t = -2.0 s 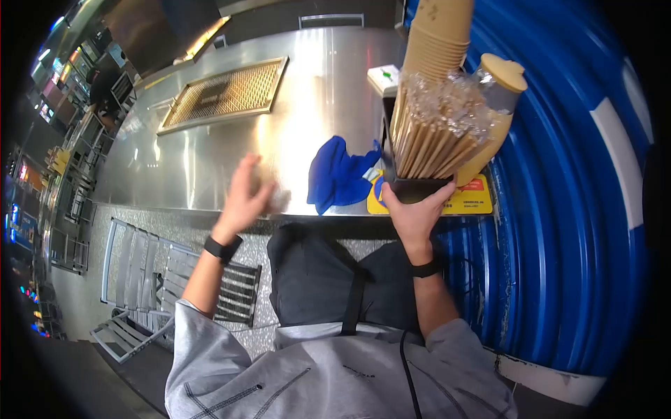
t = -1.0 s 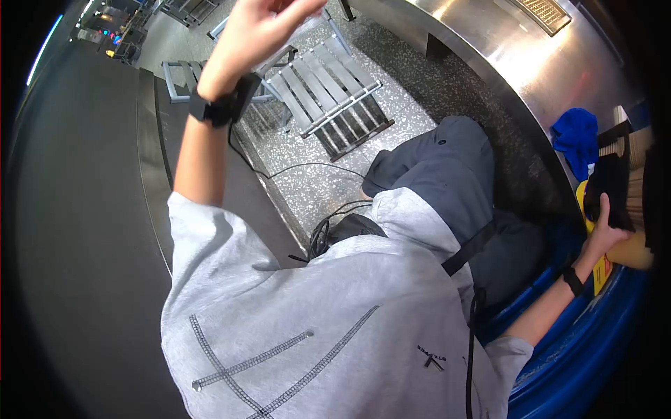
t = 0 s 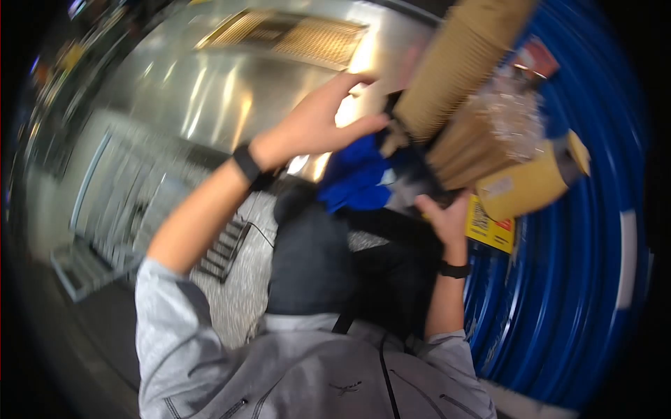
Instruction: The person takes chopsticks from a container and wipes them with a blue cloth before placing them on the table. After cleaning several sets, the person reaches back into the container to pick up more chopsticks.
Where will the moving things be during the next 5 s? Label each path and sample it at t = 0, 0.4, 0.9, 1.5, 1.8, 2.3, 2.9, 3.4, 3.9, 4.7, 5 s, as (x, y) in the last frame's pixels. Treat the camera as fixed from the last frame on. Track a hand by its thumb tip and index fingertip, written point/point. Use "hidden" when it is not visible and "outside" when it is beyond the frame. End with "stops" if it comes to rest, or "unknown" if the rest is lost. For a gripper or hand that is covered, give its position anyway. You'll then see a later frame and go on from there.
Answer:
blue cloth: (356, 176) (367, 170) (442, 263) (430, 280) (431, 277) (425, 261) (402, 277) (392, 276) (445, 276) (393, 286) (375, 299)
wrapped pair of wooden chopsticks: hidden hidden hidden hidden (522, 137) (437, 256) (373, 273) (343, 272) (345, 281) (376, 293) (347, 252)
wrapped pair of wooden chopsticks: hidden hidden hidden hidden (549, 166) (449, 280) (424, 260) (426, 270) (408, 298) (446, 253) (368, 297)
left hand: (367, 125)/(362, 81) (367, 186)/(368, 152) (467, 267)/(476, 230) (490, 181)/(481, 169) (556, 159)/(549, 147) (499, 210)/(501, 185) (389, 280)/(395, 263) (359, 299)/(360, 292) (351, 309)/(345, 307) (375, 321)/(370, 319) (367, 299)/(373, 290)
right hand: (410, 199)/(455, 167) (427, 199)/(479, 172) (455, 274)/(475, 252) (459, 300)/(458, 286) (459, 296)/(461, 280) (444, 292)/(451, 267) (395, 283)/(393, 277) (403, 283)/(398, 267) (465, 277)/(451, 272) (399, 299)/(393, 289) (357, 326)/(354, 325)

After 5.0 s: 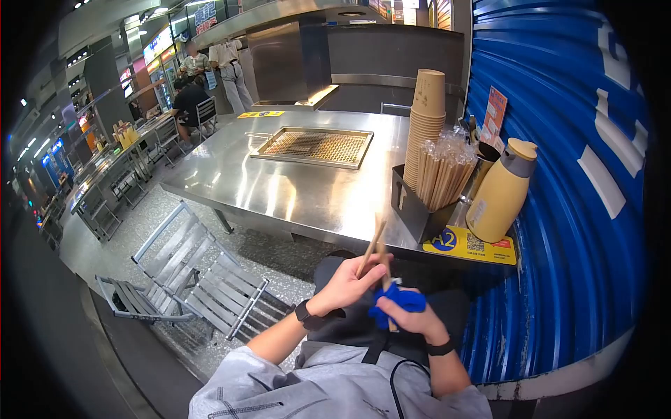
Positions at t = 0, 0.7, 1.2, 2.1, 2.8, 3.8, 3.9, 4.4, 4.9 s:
blue cloth: (398, 304) (407, 291) (399, 301) (394, 308) (429, 289) (416, 303) (414, 302) (449, 288) (456, 277)
wrapped pair of wooden chopsticks: (369, 251) (371, 252) (356, 240) (357, 210) (351, 201) stops
wrapped pair of wooden chopsticks: (386, 274) (377, 265) (368, 257) (356, 201) (431, 275) (447, 278) (447, 277) (446, 285) (438, 285)
left hand: (383, 268)/(388, 269) (387, 260)/(379, 268) (378, 250)/(370, 263) (363, 216)/(355, 227) (388, 293)/(391, 296) (391, 311)/(384, 324) (389, 310)/(384, 321) (389, 311)/(386, 315) (387, 312)/(383, 314)
right hand: (382, 303)/(381, 308) (393, 299)/(396, 290) (382, 308)/(392, 300) (384, 300)/(385, 305) (432, 273)/(430, 266) (422, 285)/(419, 284) (412, 289)/(408, 290) (456, 272)/(448, 267) (468, 258)/(453, 260)

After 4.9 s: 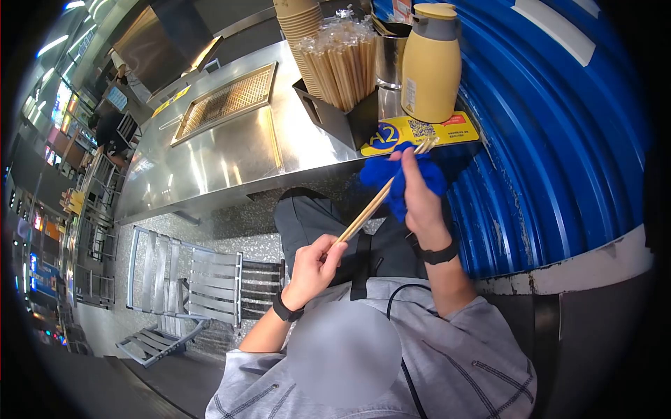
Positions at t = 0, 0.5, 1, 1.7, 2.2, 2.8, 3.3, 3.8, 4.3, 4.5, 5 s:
blue cloth: (403, 178) (365, 216) (352, 249) (374, 220) (382, 209) (439, 184) (418, 197) (413, 199) (407, 188) (406, 197) (374, 207)
wrapped pair of wooden chopsticks: (380, 197) (369, 174) (301, 197) (296, 182) (391, 191) (276, 156) (270, 139) stops
wrapped pair of wooden chopsticks: hidden hidden hidden hidden hidden hidden hidden hidden (386, 204) (398, 205) (391, 165)
left hand: (342, 244)/(340, 248) (324, 237)/(325, 232) (286, 189)/(291, 194) (305, 205)/(310, 217) (352, 237)/(358, 243) (281, 189)/(284, 190) (325, 107)/(306, 94) (325, 74)/(317, 76) (391, 194)/(395, 190) (390, 216)/(391, 207) (352, 209)/(359, 222)
right hand: (408, 151)/(390, 159) (346, 205)/(345, 212) (332, 253)/(333, 249) (373, 203)/(362, 196) (379, 189)/(378, 189) (453, 162)/(442, 158) (425, 176)/(417, 173) (419, 178)/(415, 173) (403, 196)/(405, 167) (402, 187)/(403, 179) (426, 203)/(385, 174)

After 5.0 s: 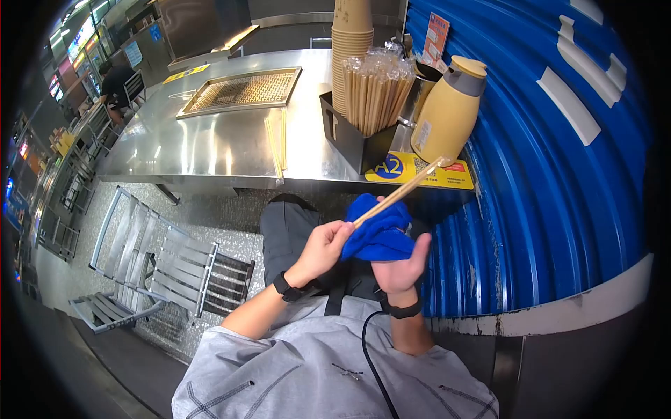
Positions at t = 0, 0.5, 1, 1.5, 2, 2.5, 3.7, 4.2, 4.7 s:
blue cloth: (377, 228) (369, 230) (402, 222) (430, 207) (402, 210) (341, 263) (379, 236) (339, 258) (356, 250)
wrapped pair of wooden chopsticks: (396, 195) (404, 216) (403, 216) (396, 228) (382, 229) (347, 262) (307, 214) (340, 197) (353, 213)
left hand: (351, 227)/(354, 240) (359, 243)/(358, 253) (354, 241)/(350, 260) (350, 247)/(346, 264) (353, 246)/(352, 252) (334, 220)/(339, 221) (304, 193)/(311, 197) (346, 198)/(351, 193) (359, 215)/(361, 218)
right hand: (426, 234)/(393, 201) (379, 221)/(384, 205) (405, 213)/(400, 200) (438, 196)/(427, 182) (413, 199)/(404, 188) (333, 256)/(331, 248) (368, 234)/(364, 218) (340, 253)/(339, 240) (350, 244)/(349, 224)

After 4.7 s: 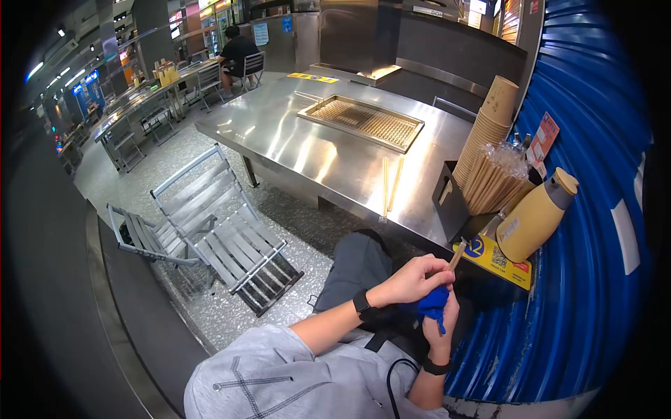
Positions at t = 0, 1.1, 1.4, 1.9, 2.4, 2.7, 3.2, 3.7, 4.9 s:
blue cloth: (430, 304) (481, 304) (462, 307) (508, 326) (479, 315) (480, 317) (471, 316) stops
wrapped pair of wooden chopsticks: (449, 272) (470, 304) (488, 307) (438, 256) (405, 180) (404, 190) stops
left hand: (451, 275)/(449, 279) (444, 302)/(433, 308) (454, 304)/(433, 316) (410, 259)/(400, 269) (403, 194)/(393, 170) (470, 198)/(465, 176) (489, 204)/(482, 194) (492, 199)/(486, 197) (506, 171)/(500, 163)
right hand: (428, 296)/(434, 280) (502, 311)/(505, 298) (484, 301)/(481, 292) (531, 327)/(525, 316) (506, 316)/(499, 308) (501, 313)/(493, 306) (494, 310)/(485, 305) (490, 307)/(481, 303) (487, 307)/(476, 303)

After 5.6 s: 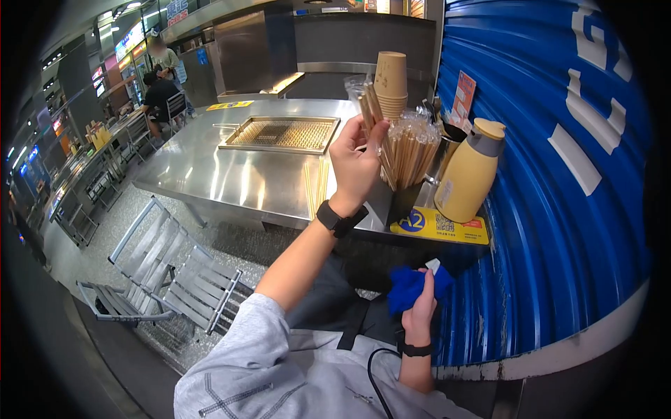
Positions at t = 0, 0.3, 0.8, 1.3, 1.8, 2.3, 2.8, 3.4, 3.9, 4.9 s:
blue cloth: (417, 288) (389, 251) (398, 189) (390, 238) (393, 263) (407, 265) (400, 266) (439, 265) (402, 275) (392, 282)
bunch of wrapped wooden chopsticks: (376, 131) (374, 140) (354, 145) (356, 187) (418, 221) (399, 222) (415, 246) (399, 282) (422, 254) (426, 261)
left hand: (383, 123)/(378, 116) (379, 136)/(375, 130) (357, 138)/(354, 128) (358, 175)/(362, 168) (374, 245)/(378, 227) (356, 250)/(356, 258) (370, 274)/(366, 275) (360, 292)/(352, 295) (374, 286)/(372, 300) (384, 281)/(374, 301)
right hand: (430, 272)/(419, 270) (382, 241)/(409, 212) (400, 195)/(405, 182) (385, 233)/(399, 201) (391, 250)/(391, 241) (437, 251)/(417, 239) (408, 260)/(397, 251) (462, 242)/(450, 239) (402, 252)/(403, 256) (423, 253)/(410, 255)

